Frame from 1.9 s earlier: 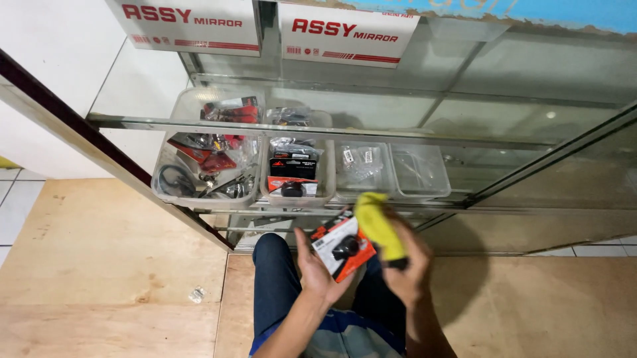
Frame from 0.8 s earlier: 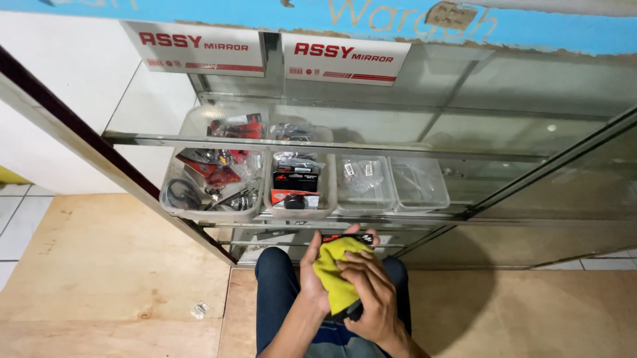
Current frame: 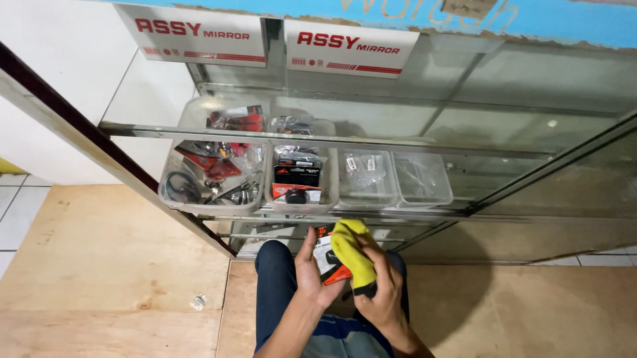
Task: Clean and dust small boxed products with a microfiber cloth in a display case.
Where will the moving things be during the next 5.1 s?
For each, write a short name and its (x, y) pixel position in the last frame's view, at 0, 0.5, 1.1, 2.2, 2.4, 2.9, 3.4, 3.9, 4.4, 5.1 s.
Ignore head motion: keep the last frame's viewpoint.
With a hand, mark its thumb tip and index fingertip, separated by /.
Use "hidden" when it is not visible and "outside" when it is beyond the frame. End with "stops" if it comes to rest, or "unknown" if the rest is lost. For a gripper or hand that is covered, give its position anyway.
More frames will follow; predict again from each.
yellow microfiber cloth: (353, 255) (380, 290) (335, 276) (344, 309) (388, 288) (344, 274) (394, 275) (358, 272) (393, 260) (401, 269)
orange, white and black carded part package: (330, 255) (326, 246) (345, 241) (347, 255) (342, 256) (356, 239) (340, 257) (332, 252) (342, 257) (335, 250)
left hand: (310, 230)/(340, 228) (285, 227)/(328, 209) (314, 233)/(350, 218) (313, 225)/(357, 216) (303, 221)/(355, 218) (324, 225)/(367, 227) (318, 221)/(361, 221) (300, 222)/(343, 211) (306, 226)/(352, 216) (284, 231)/(334, 207)
right hand: (358, 272)/(365, 245) (389, 300)/(388, 277) (336, 305)/(335, 278) (356, 329)/(353, 300) (388, 302)/(388, 282) (350, 305)/(348, 277) (393, 283)/(393, 259) (366, 299)/(368, 264) (400, 271)/(405, 249) (400, 283)/(408, 266)

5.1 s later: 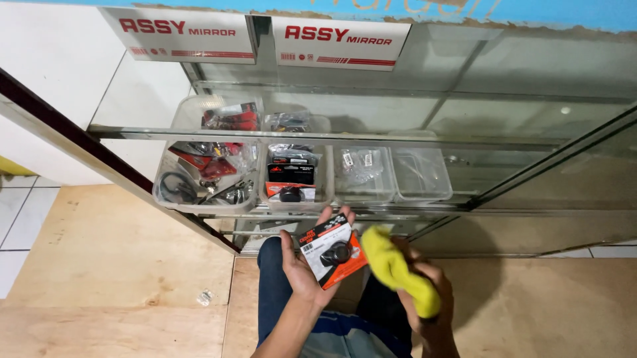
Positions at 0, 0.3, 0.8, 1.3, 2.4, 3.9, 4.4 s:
yellow microfiber cloth: (400, 271) (335, 286) (413, 267) (342, 312) (360, 306) (335, 264) (339, 305)
orange, white and black carded part package: (332, 251) (331, 242) (340, 257) (341, 255) (327, 253) (316, 246) (327, 249)
left hand: (280, 230)/(331, 206) (293, 233)/(337, 211) (299, 229)/(342, 214) (305, 235)/(345, 221) (284, 224)/(325, 210) (304, 223)/(340, 221) (286, 222)/(317, 224)
right hand: (399, 285)/(407, 267) (336, 308)/(340, 290) (417, 275)/(421, 258) (346, 324)/(354, 308) (377, 306)/(378, 276) (336, 285)/(339, 268) (346, 310)/(352, 268)

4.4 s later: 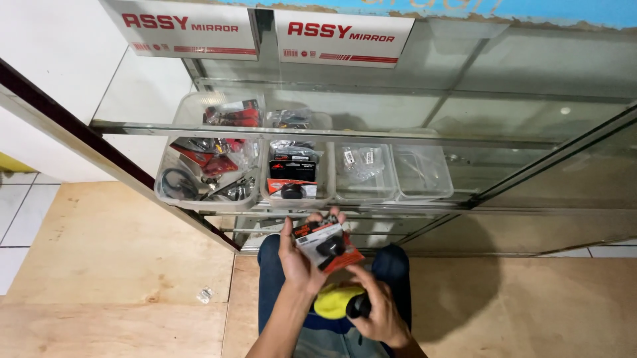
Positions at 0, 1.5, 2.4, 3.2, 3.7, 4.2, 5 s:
yellow microfiber cloth: (339, 301) (335, 254) (336, 275) (333, 287) (351, 257) (380, 273) (363, 244)
orange, white and black carded part package: (327, 246) (320, 235) (326, 241) (330, 250) (334, 255) (341, 247) (343, 256)
left hand: (287, 219)/(318, 221) (291, 225)/(318, 206) (292, 223)/(333, 216) (293, 235)/(332, 225) (321, 239)/(349, 231) (312, 231)/(342, 224) (326, 243)/(346, 235)
right hand: (346, 306)/(352, 265) (333, 278)/(337, 257) (339, 297)/(339, 273) (336, 305)/(339, 283) (357, 278)/(354, 256) (374, 281)/(378, 264) (367, 263)/(370, 233)

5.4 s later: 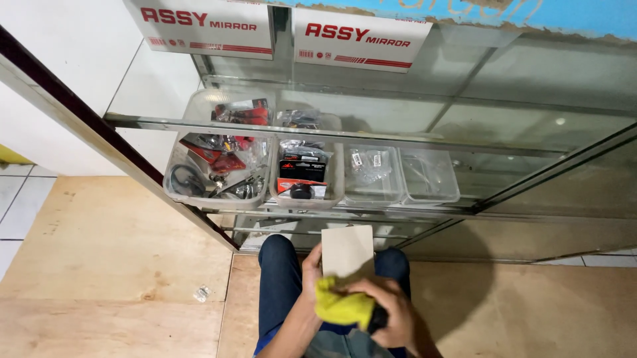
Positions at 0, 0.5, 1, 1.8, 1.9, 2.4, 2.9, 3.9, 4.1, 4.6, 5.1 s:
yellow microfiber cloth: (345, 306) (336, 277) (372, 251) (369, 250) (357, 258) (364, 307) (349, 272) (343, 301) (373, 299) (340, 288) (374, 295)
orange, white and black carded part package: (347, 253) (347, 241) (345, 256) (346, 258) (340, 254) (341, 244) (338, 242) (341, 246) (348, 251) (341, 241) (360, 280)
left hand: (323, 243)/(346, 238) (324, 237)/(342, 238) (326, 240)/(350, 231) (323, 239)/(355, 230) (321, 237)/(352, 229) (310, 230)/(339, 221) (316, 238)/(343, 223) (312, 236)/(341, 226) (320, 236)/(348, 226) (314, 233)/(344, 257) (369, 303)/(373, 278)
right hand: (358, 315)/(354, 287) (349, 293)/(347, 270) (372, 266)/(380, 246) (375, 269)/(380, 246) (367, 280)/(363, 252) (370, 319)/(365, 292) (363, 294)/(365, 268) (351, 313)/(355, 296) (381, 313)/(376, 288) (354, 308)/(349, 279) (387, 295)/(378, 259)

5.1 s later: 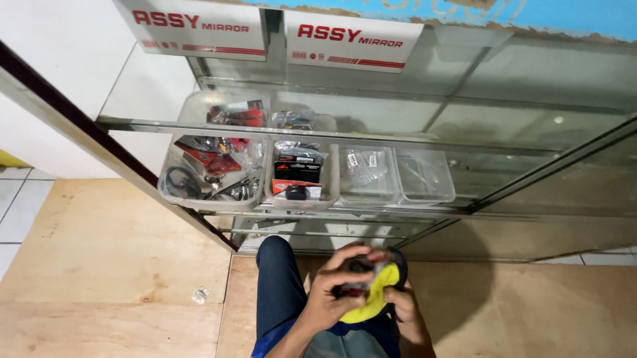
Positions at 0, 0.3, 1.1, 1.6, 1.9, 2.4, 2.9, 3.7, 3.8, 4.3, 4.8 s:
yellow microfiber cloth: (374, 294) (392, 296) (362, 308) (361, 302) (359, 303) (357, 301) (358, 299) (363, 284) (363, 283) (365, 287) (386, 264)
orange, white and black carded part package: (358, 278) (362, 294) (340, 185) (313, 139) (356, 156) (328, 153) hidden hidden hidden hidden hidden
yellow and black brake pad package: (232, 185) (232, 185) (232, 185) (232, 185) (232, 185) (232, 185) (232, 185) (232, 185) (234, 181) (221, 186) (301, 222)
left hand: (367, 301)/(371, 277) (347, 287)/(353, 272) (322, 213)/(334, 202) (318, 144)/(323, 121) (351, 179)/(372, 156) (334, 164)/(331, 152) (332, 146)/(324, 132) (240, 188)/(231, 161) (233, 188)/(229, 170) (205, 206)/(209, 199) (276, 233)/(297, 216)
right hand: (387, 294)/(378, 258) (381, 306)/(377, 280) (374, 313)/(366, 290) (373, 308)/(366, 288) (370, 309)/(367, 289) (367, 308)/(366, 288) (368, 305)/(368, 286) (379, 292)/(373, 284) (375, 292)/(371, 282) (375, 296)/(374, 285) (399, 280)/(393, 265)

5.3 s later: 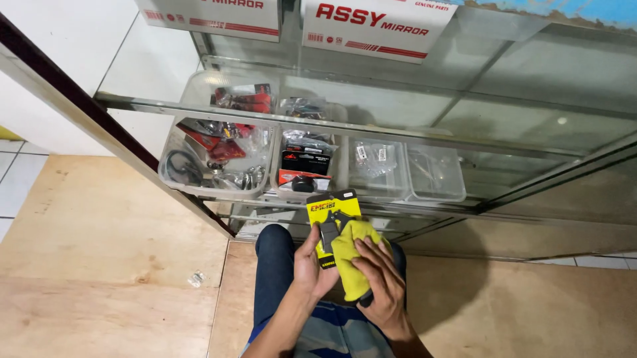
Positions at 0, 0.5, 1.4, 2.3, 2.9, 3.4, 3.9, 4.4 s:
yellow microfiber cloth: (355, 259) (401, 272) (371, 258) (368, 227) (419, 256) (344, 283) (371, 231) (384, 305)
yellow and black brake pad package: (334, 227) (345, 239) (348, 244) (353, 245) (366, 244) (359, 232) (360, 249) (361, 238)
left hand: (313, 226)/(342, 217) (314, 232)/(349, 220) (313, 236)/(354, 225) (328, 230)/(364, 224) (331, 233)/(365, 228) (328, 220)/(371, 218) (333, 224)/(370, 224) (321, 216)/(372, 221)
right hand: (347, 273)/(357, 257) (384, 277)/(394, 257) (379, 288)/(386, 254) (368, 250)/(369, 225) (392, 266)/(391, 235) (343, 303)/(347, 281) (378, 258)/(380, 230) (397, 314)/(385, 295)

